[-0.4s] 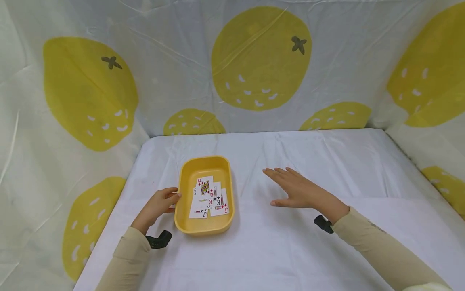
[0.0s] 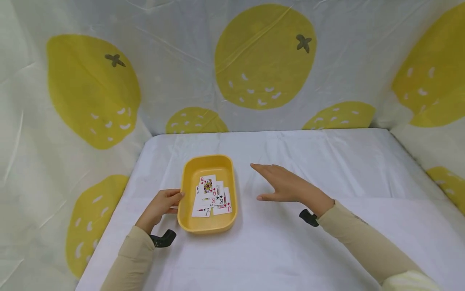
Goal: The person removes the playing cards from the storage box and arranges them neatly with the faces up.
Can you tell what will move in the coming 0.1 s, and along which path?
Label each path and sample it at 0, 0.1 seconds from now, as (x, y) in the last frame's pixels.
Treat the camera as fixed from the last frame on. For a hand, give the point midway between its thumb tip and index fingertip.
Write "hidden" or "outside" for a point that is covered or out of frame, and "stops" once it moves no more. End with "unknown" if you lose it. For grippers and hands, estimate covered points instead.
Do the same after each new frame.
right hand: (259, 182) (250, 180)

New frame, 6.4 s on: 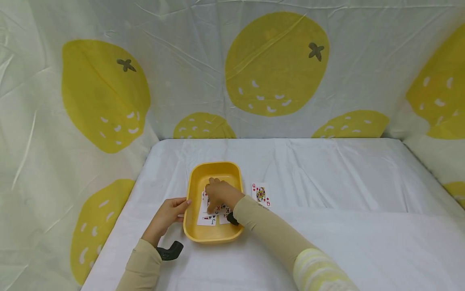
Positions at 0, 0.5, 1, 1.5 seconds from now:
king of diamonds card: (210, 201) (208, 189) (228, 175) (266, 178)
right hand: (213, 206) (209, 191) (230, 174) (268, 177)

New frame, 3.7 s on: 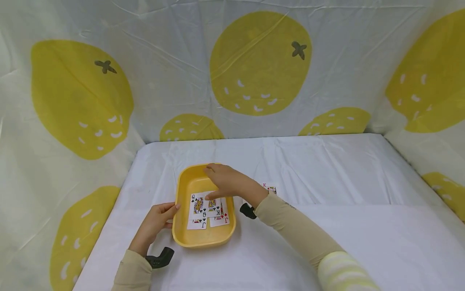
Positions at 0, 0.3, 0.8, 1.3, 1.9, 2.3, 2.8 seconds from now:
queen of spades card: (198, 205) (198, 205) (198, 205) (198, 205) (194, 205) (197, 194) (230, 181)
right hand: (209, 184) (198, 191) (195, 202) (200, 212) (197, 208) (200, 195) (232, 182)

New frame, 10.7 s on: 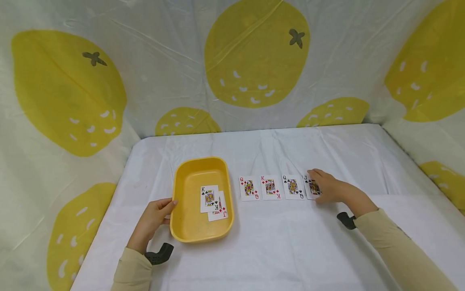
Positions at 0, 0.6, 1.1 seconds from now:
right hand: (318, 186) (285, 178) (245, 175)

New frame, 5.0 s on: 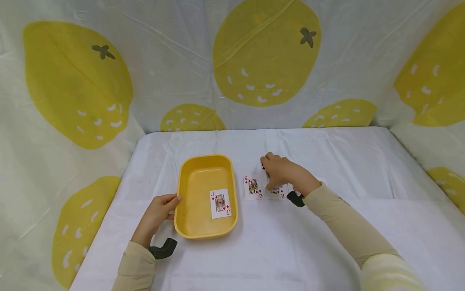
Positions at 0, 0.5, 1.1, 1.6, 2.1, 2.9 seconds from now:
king of spades card: (266, 172) (306, 173) (335, 190) (337, 191) stops
right hand: (269, 175) (309, 177) (337, 190) (339, 191) (320, 181) (265, 170)

